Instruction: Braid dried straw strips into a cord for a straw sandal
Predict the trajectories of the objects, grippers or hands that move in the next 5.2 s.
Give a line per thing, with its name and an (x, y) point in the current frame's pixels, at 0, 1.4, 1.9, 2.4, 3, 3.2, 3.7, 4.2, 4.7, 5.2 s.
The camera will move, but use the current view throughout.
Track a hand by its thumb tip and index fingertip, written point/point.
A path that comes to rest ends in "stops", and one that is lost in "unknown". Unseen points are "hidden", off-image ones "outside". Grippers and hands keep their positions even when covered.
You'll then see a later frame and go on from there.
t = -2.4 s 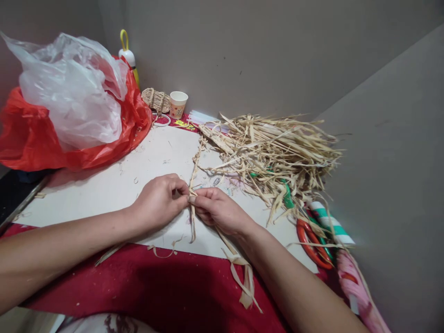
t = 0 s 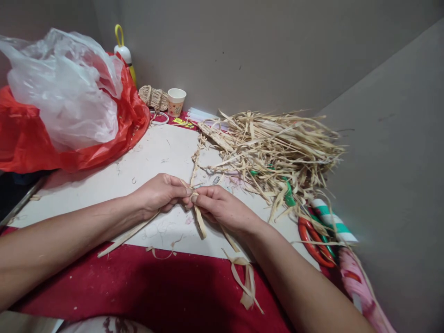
left hand: (194, 192)/(192, 200) (194, 189)/(193, 190) (194, 190)/(193, 193) (193, 189)/(196, 186) (181, 199)/(183, 207) (180, 199)/(179, 207) (190, 196)/(187, 203) (185, 204)/(183, 214) (186, 201)/(184, 210) (185, 198)/(189, 203)
right hand: (191, 199)/(189, 209) (211, 184)/(209, 199) (188, 187)/(190, 202) (188, 188)/(193, 201) (191, 199)/(200, 210) (191, 200)/(198, 211) (191, 199)/(197, 211) (190, 193)/(199, 207) (192, 196)/(198, 205) (193, 191)/(198, 203)

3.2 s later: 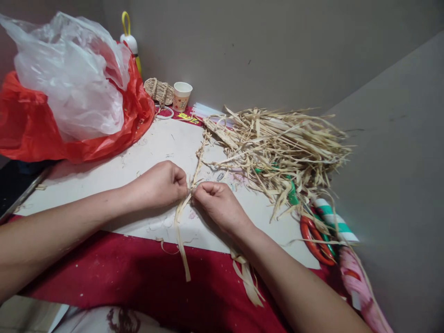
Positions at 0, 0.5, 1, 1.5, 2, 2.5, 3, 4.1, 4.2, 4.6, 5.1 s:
braided straw cord: (194, 178) (195, 178) (198, 174) (200, 174) (202, 171) (205, 168) (205, 167) (197, 177) stops
left hand: (186, 193)/(184, 201) (196, 190)/(192, 196) (190, 198)/(188, 208) (192, 195)/(189, 203) (192, 192)/(195, 197) (193, 192)/(200, 192) (195, 193)/(194, 193) (201, 192)/(191, 202) (203, 192)/(192, 202) (201, 189)/(192, 203) (197, 186)/(190, 200)
right hand: (196, 194)/(203, 205) (196, 193)/(202, 205) (196, 187)/(204, 201) (199, 190)/(204, 199) (200, 185)/(204, 197) (202, 182)/(206, 194) (202, 180)/(201, 187) (196, 195)/(199, 201) (197, 195)/(199, 201) (197, 196)/(193, 204) (204, 191)/(213, 206)

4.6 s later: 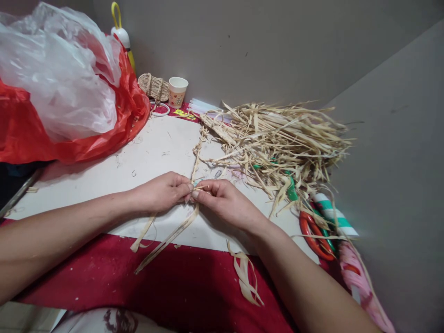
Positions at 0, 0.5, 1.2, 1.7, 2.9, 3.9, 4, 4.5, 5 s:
left hand: (197, 188)/(188, 202) (193, 185)/(186, 199) (196, 191)/(187, 205) (199, 191)/(196, 200) (192, 203)/(194, 212) (188, 195)/(189, 207) (187, 194)/(190, 207) (195, 197)/(192, 206) (189, 198)/(190, 201)
right hand: (193, 195)/(189, 203) (200, 190)/(209, 205) (189, 204)/(191, 217) (196, 223)/(214, 241) (189, 191)/(203, 210) (187, 195)/(188, 207) stops

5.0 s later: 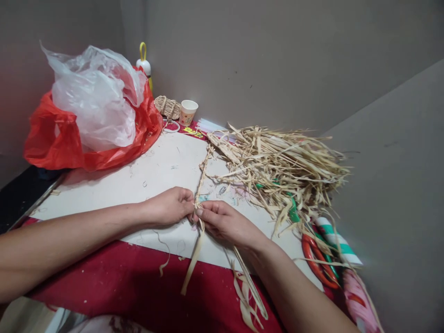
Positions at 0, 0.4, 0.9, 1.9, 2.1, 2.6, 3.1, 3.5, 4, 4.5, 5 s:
long straw strip: hidden hidden hidden hidden hidden (252, 167) (255, 197) (232, 268) (232, 267) (225, 242) (256, 241)
left hand: (197, 211)/(198, 214) (191, 207)/(194, 218) (204, 207)/(195, 217) (208, 212)/(199, 223) (209, 211)/(201, 222) (207, 213)/(201, 226) (209, 212)/(202, 223) (210, 211)/(199, 220) (209, 212)/(200, 221) (210, 213)/(200, 222) (213, 216)/(200, 223)
right hand: (195, 209)/(195, 222) (195, 209)/(197, 224) (199, 211)/(201, 226) (189, 240)/(192, 248) (212, 282)/(214, 286) (249, 172)/(247, 162) (268, 169)/(274, 162) (210, 224)/(208, 214) (218, 227)/(210, 223) (221, 220)/(226, 224) (222, 202)/(222, 212)

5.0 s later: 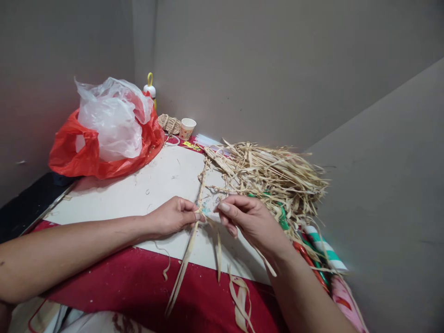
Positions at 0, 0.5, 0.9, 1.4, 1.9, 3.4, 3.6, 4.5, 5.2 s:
braided straw cord: (200, 201) (199, 202) (199, 203) (199, 202) (200, 201) (198, 198) (196, 201) (193, 207) (195, 203)
long straw strip: (246, 239) (239, 237) (233, 258) (219, 249) (214, 247) (219, 246) (218, 248) (216, 256) (220, 250)
left hand: (211, 219)/(200, 225) (208, 217)/(198, 227) (205, 218)/(198, 228) (204, 218)/(197, 229) (203, 213)/(196, 226) (196, 216)/(198, 228) (191, 217)/(188, 229) (191, 256)/(187, 254) (195, 221)/(195, 231)
right hand: (218, 205)/(218, 215) (210, 212)/(208, 218) (208, 216)/(207, 222) (206, 216)/(207, 222) (208, 218)/(207, 224) (195, 214)/(204, 228) (195, 221)/(197, 233) (189, 221)/(197, 232) (193, 219)/(194, 231)

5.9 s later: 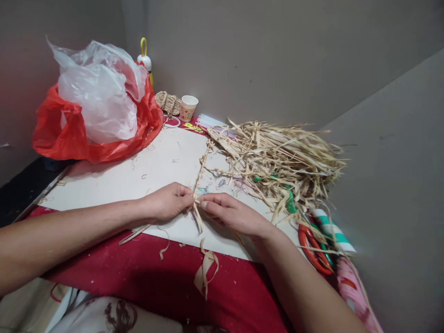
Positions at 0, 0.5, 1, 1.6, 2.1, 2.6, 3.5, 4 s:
right hand: (199, 204)/(200, 217) (195, 208)/(194, 221) (195, 212)/(194, 221) (233, 208)/(231, 219) (270, 169)/(284, 157) unknown

